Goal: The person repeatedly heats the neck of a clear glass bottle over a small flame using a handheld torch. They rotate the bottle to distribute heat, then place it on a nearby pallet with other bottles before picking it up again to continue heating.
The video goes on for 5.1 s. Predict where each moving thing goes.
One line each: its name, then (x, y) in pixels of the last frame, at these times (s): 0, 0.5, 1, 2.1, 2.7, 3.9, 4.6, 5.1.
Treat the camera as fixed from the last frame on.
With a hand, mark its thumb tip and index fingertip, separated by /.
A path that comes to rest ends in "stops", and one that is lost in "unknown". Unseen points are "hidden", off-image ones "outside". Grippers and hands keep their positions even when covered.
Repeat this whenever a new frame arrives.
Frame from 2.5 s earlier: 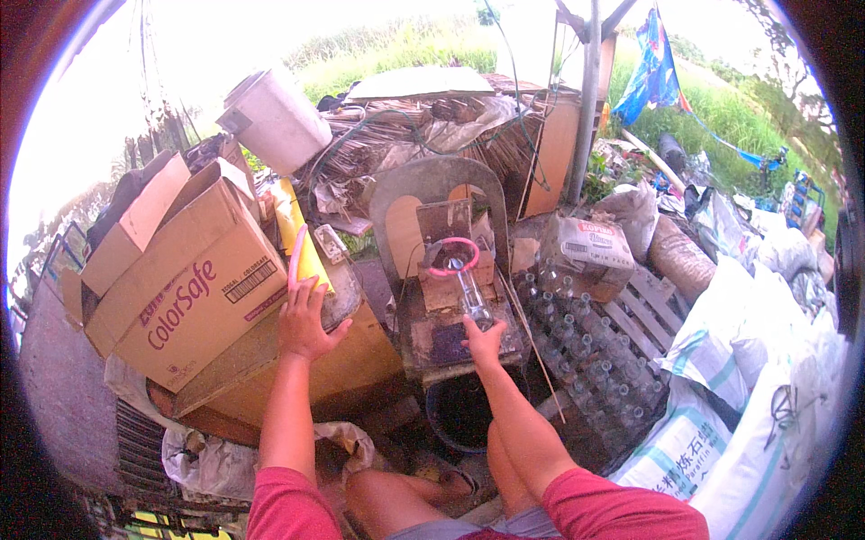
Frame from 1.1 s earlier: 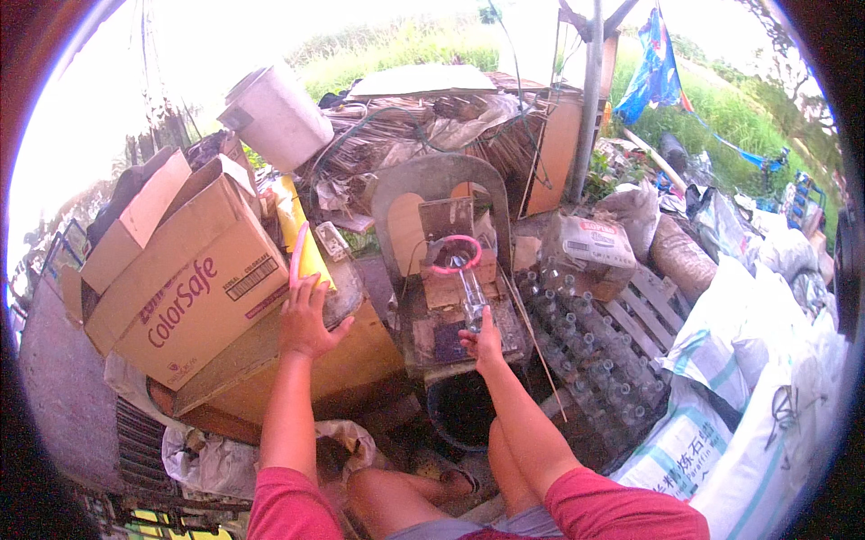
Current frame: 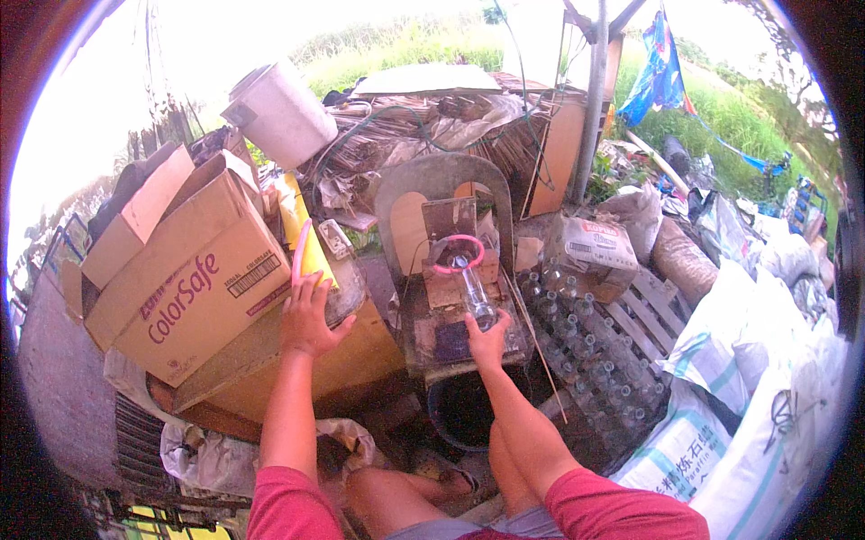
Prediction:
right hand: (470, 313)/(501, 313) (476, 310)/(496, 319) (482, 308)/(485, 323) (463, 322)/(498, 317) (466, 315)/(499, 316) (477, 309)/(486, 322) (476, 309)/(489, 320) (469, 314)/(502, 312)

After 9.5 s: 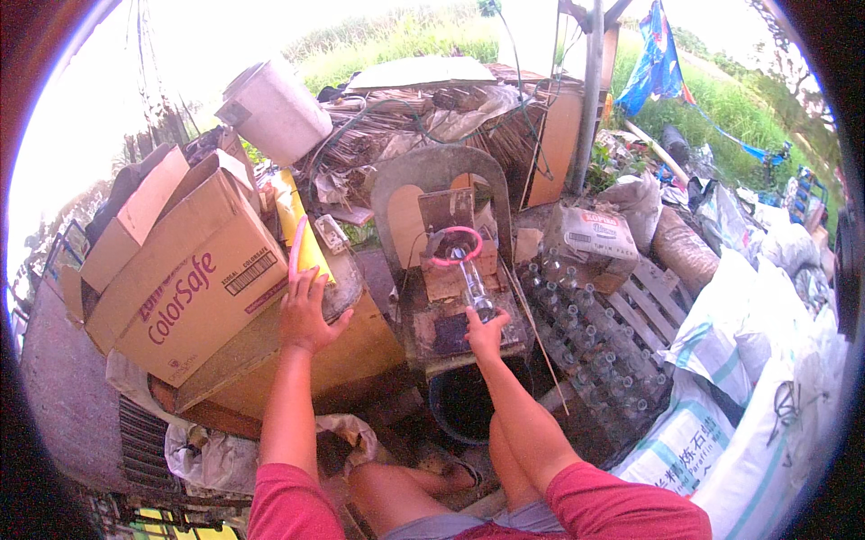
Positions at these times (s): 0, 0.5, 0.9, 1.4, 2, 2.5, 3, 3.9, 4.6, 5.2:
right hand: (467, 306)/(495, 308) (469, 306)/(496, 312) (474, 303)/(492, 312) (469, 304)/(493, 308) (482, 298)/(485, 313) (468, 304)/(493, 305) (482, 297)/(487, 312) (487, 297)/(483, 312) (473, 301)/(492, 309) (489, 292)/(482, 306)

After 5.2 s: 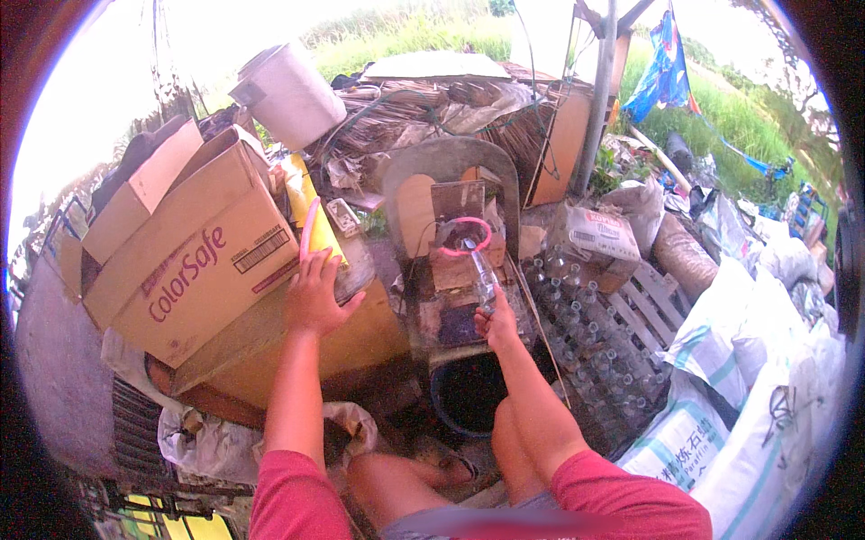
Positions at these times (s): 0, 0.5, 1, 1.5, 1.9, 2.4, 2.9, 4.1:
clear glass bottle: (484, 278) (493, 327) (489, 342) (490, 349) (493, 349) (558, 305) (700, 342) (669, 390)
left hand: (359, 293)/(336, 258) (359, 291)/(337, 257) (359, 290)/(336, 257) (359, 291)/(336, 256) (358, 291)/(335, 256) (356, 290)/(335, 255) (347, 288)/(329, 251) (329, 280)/(321, 249)
right hand: (497, 283)/(488, 298) (515, 360)/(503, 369) (505, 373)/(498, 379) (503, 376)/(498, 381) (504, 377)/(501, 382) (558, 373)/(566, 346) (660, 371)/(679, 335) (655, 390)/(671, 390)

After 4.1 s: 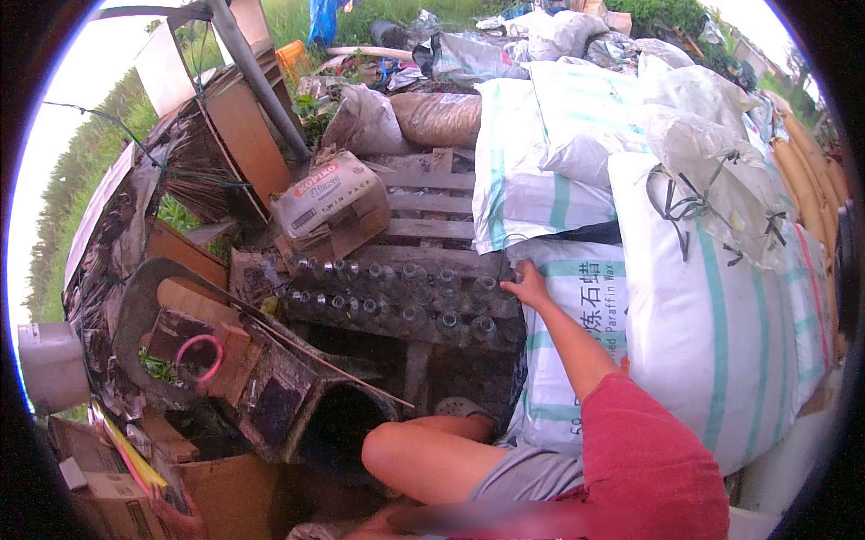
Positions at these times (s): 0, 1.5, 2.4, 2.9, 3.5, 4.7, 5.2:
clear glass bottle: (515, 270) (443, 232) (466, 253) (458, 248) hidden hidden hidden
clear glass bottle: hidden hidden hidden hidden (524, 244) (329, 511) (310, 499)
long thin stick: (335, 364) (335, 364) (335, 364) (335, 364) (335, 364) (335, 364) (318, 342)
left hand: (178, 492)/(152, 481) (188, 499)/(151, 493) (188, 498)/(154, 490) (183, 500)/(155, 487) (188, 492)/(157, 483) outside/(340, 509) (355, 517)/(328, 506)
right hand: (500, 283)/(519, 264) (440, 253)/(450, 224) (469, 268)/(475, 253) (497, 279)/(509, 266) (516, 245)/(527, 227) (303, 476)/(308, 469) (312, 347)/(325, 335)

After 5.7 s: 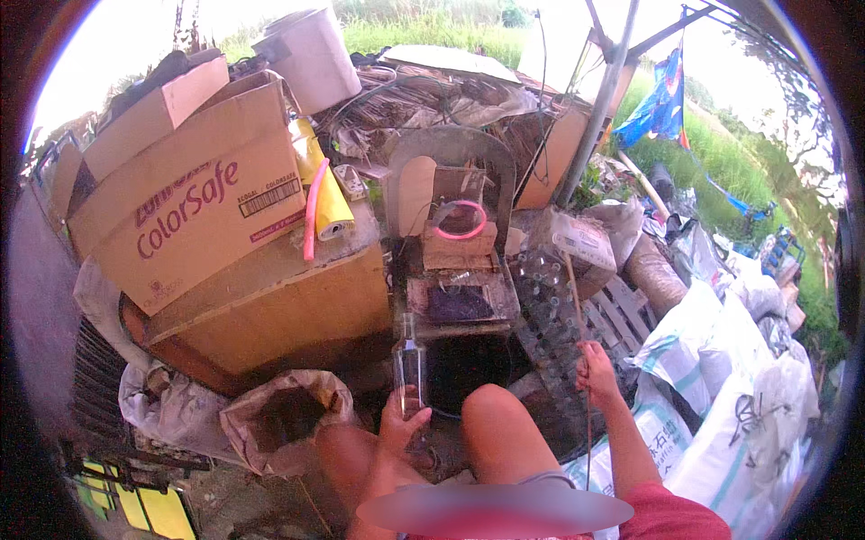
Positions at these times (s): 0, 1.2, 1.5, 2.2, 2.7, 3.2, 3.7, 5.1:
clear glass bottle: (409, 371) (401, 366) (396, 364) (397, 363) (393, 365) (388, 371) (389, 371) (405, 358)
long thin stick: (584, 344) (516, 364) (512, 366) (519, 355) (536, 405) (539, 416) (538, 381) (531, 329)
glass bottle neck piece: (458, 277) (458, 277) (460, 278) (459, 266) (457, 354) hidden hidden hidden
left hand: (429, 412)/(413, 389) (422, 405)/(406, 385) (419, 403)/(403, 383) (421, 404)/(404, 384) (417, 404)/(401, 385) (413, 403)/(395, 384) (413, 404)/(395, 384) (427, 393)/(411, 372)
right hand: (581, 354)/(574, 357) (504, 348)/(503, 353) (496, 342)/(494, 349) (512, 345)/(514, 358) (529, 403)/(530, 414) (491, 410)/(499, 409) (555, 391)/(551, 396) (524, 372)/(531, 364)

